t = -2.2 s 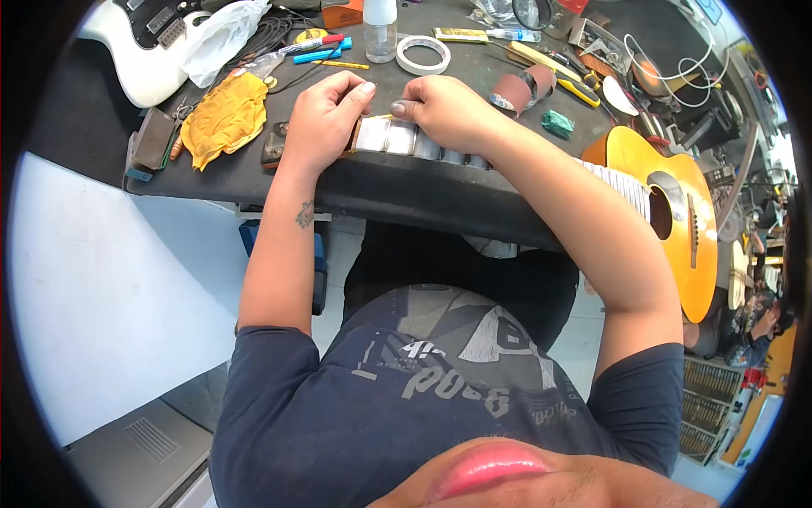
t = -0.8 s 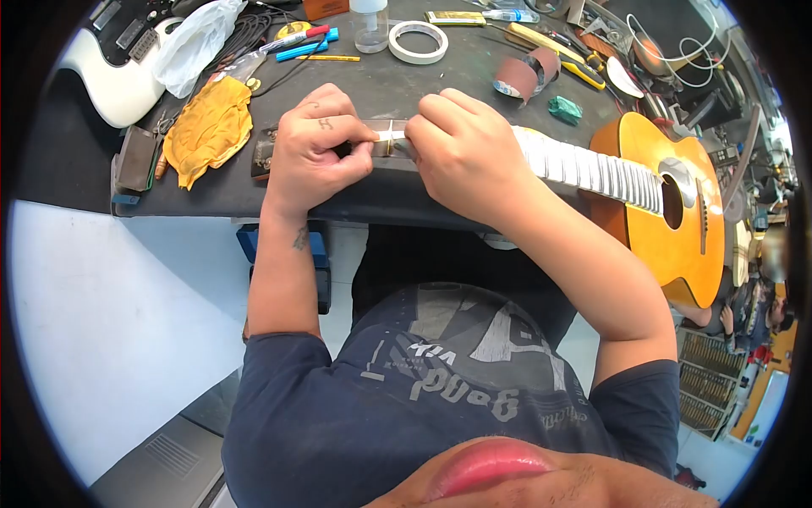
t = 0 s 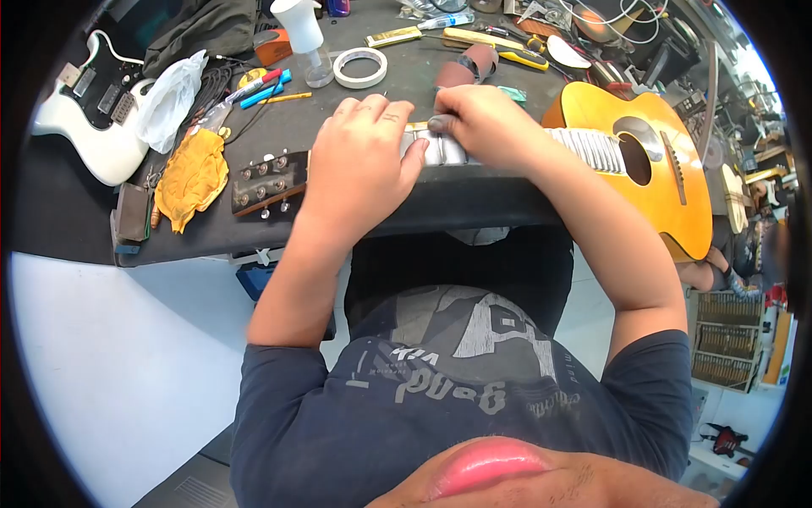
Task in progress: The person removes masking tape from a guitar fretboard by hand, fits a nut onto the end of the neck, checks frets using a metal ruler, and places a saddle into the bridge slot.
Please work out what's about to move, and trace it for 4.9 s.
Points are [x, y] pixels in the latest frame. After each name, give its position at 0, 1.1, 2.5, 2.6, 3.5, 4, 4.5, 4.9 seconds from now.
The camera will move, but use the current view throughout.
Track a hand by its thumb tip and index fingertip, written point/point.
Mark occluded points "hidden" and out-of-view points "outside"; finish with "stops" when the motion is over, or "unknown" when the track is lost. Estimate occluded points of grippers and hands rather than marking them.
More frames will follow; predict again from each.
white and yellow masking tape: [457, 150] [451, 152] [509, 163] [512, 156] [576, 155] [561, 140] [567, 157] [546, 155]
left hand: [415, 139]/[406, 117] [412, 160]/[415, 148] [489, 174]/[490, 167] [486, 170]/[492, 158] [569, 157]/[569, 148] [571, 139]/[569, 116] [598, 136]/[596, 129] [594, 137]/[592, 132]
right hand: [441, 124]/[449, 118] [454, 157]/[458, 136] [542, 170]/[550, 160] [547, 157]/[549, 147] [579, 138]/[578, 130] [623, 109]/[615, 91] [605, 135]/[604, 130] [615, 141]/[611, 136]

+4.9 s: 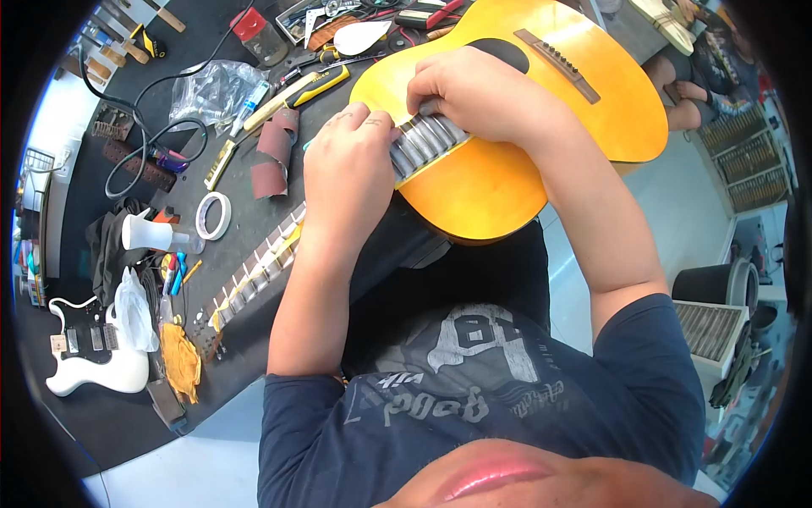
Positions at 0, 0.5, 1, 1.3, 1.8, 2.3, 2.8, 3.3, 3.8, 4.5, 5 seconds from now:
white and yellow masking tape: [412, 150] [429, 158] [422, 168] [424, 176] [367, 179] [367, 179] [372, 153] [344, 169] [374, 155] [389, 142] [407, 131]
left hand: [388, 135]/[385, 131] [406, 158]/[394, 158] [408, 177]/[406, 172] [409, 185]/[406, 179] [309, 133]/[311, 141] [194, 355]/[177, 343] [225, 338]/[211, 334] [214, 320]/[217, 309] [218, 337]/[211, 329] [224, 337]/[210, 332] [225, 337]/[210, 332]
right hand: [433, 103]/[425, 101] [449, 123]/[435, 119] [431, 118]/[419, 111] [451, 137]/[440, 131] [426, 73]/[413, 65] [321, 278]/[301, 267] [231, 328]/[208, 324] [227, 332]/[226, 325] [232, 332]/[222, 331] [236, 317]/[227, 322] [246, 308]/[226, 315]

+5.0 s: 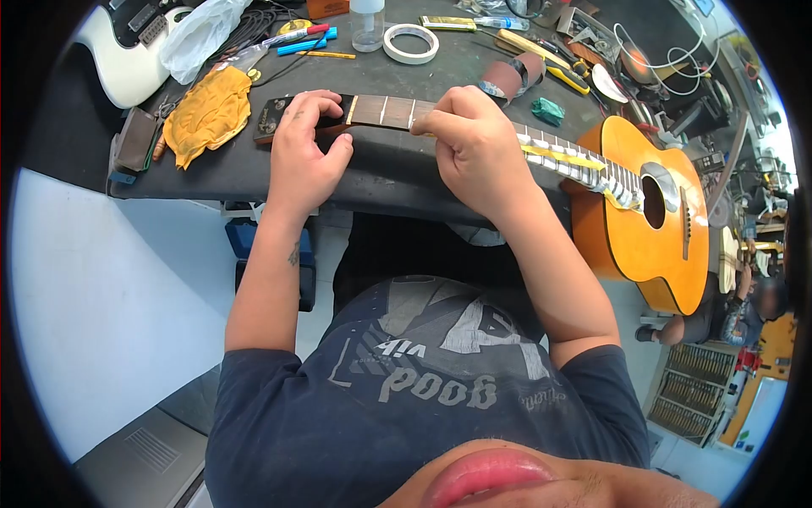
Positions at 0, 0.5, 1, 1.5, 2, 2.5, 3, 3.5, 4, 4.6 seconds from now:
white and yellow masking tape: [539, 152] [541, 157] [553, 161] [550, 158] [567, 162] [583, 169] [583, 177] [578, 175] [549, 179] [596, 193]
left hand: [341, 134]/[335, 113] [343, 138]/[338, 114] [346, 140]/[340, 114] [345, 141]/[340, 115] [337, 148]/[340, 115] [343, 151]/[340, 117] [352, 144]/[349, 110] [415, 144]/[419, 96] stops
right hand: [441, 140]/[423, 122] [441, 146]/[447, 138] [462, 153]/[456, 137] [464, 139]/[467, 134] [480, 159]/[485, 146] [501, 164]/[512, 152] [511, 158]/[508, 120] [509, 178]/[534, 176] [565, 179]/[571, 167] [552, 179]/[561, 168]

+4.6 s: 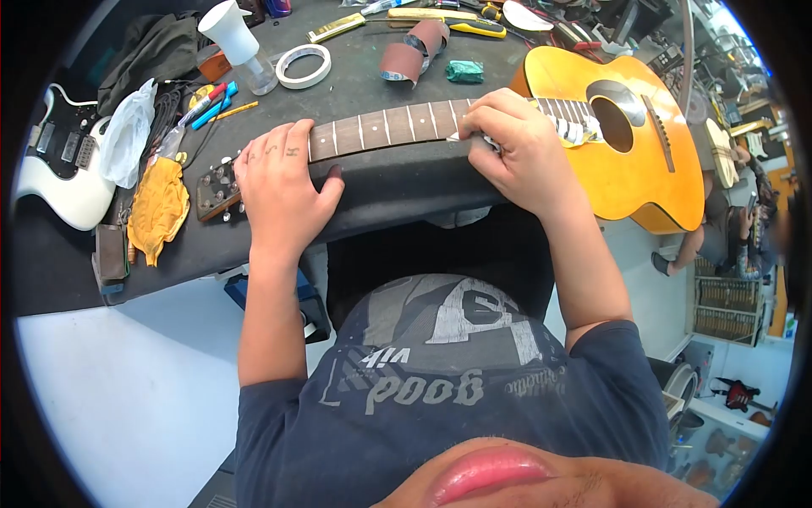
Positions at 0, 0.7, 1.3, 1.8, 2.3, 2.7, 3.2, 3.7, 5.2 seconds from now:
white and yellow masking tape: [561, 130] [562, 130] [561, 131] [535, 115] [523, 137] [516, 136] [554, 127] [508, 131] [584, 125]
right hand: [471, 148]/[474, 133] [460, 154]/[469, 143] [460, 149]/[471, 141] [538, 133]/[537, 108] [520, 143]/[518, 127] [508, 133]/[532, 133] [536, 147]/[549, 128] [505, 144]/[517, 119] [579, 133]/[596, 124]

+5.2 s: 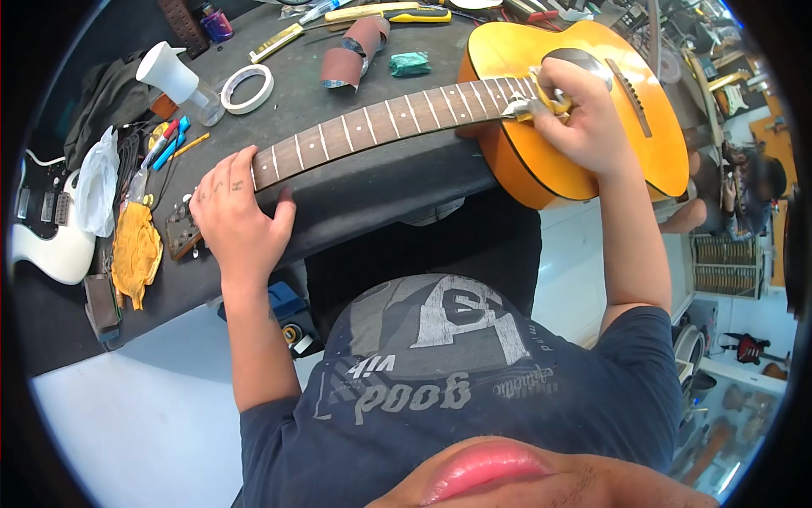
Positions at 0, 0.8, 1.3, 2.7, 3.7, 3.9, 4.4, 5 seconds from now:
white and yellow masking tape: [538, 102] [548, 111] [570, 93] [568, 92] [573, 88] [580, 91] [643, 88] [400, 262]
right hand: [534, 110]/[552, 98] [545, 121]/[557, 111] [569, 99]/[579, 86] [555, 100]/[564, 87] [570, 106]/[573, 91] [576, 113]/[575, 91] [649, 117]/[655, 84] [413, 288]/[410, 275]

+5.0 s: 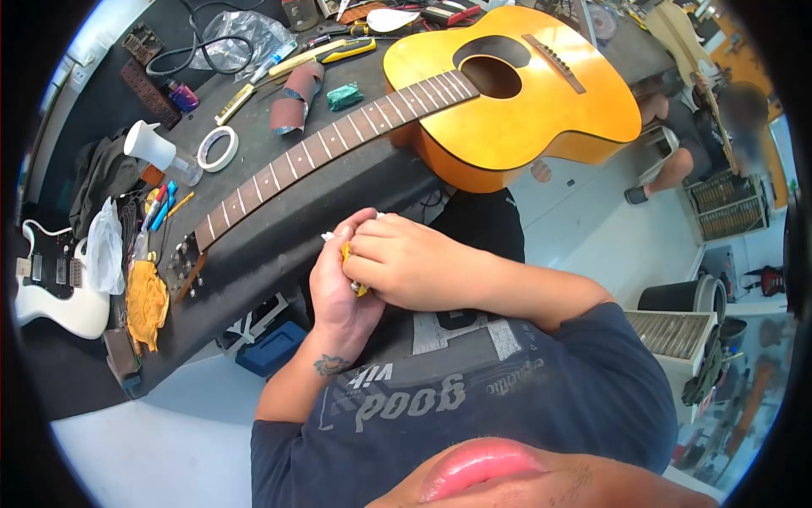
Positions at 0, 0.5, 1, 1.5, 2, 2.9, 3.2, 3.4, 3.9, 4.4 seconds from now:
white and yellow masking tape: [353, 264] [388, 279] [353, 264] [403, 276] [407, 292] [410, 272] [356, 245] [367, 255] [389, 243] [600, 194]
left hand: [339, 227]/[370, 211] [368, 239]/[394, 228] [324, 223]/[344, 219] [401, 248]/[407, 227] [422, 263]/[431, 239] [417, 239]/[419, 235] [333, 203]/[345, 209] [332, 210]/[352, 228] [336, 235]/[366, 179] [411, 251]/[439, 226]
right hand: [370, 286]/[360, 272] [391, 313]/[385, 293] [521, 264]/[557, 172] [546, 259]/[440, 150] [567, 147]/[445, 142] [549, 143]/[447, 134] [528, 182]/[497, 123] [389, 310]/[366, 234] [378, 265]/[367, 220] [613, 180]/[573, 164]

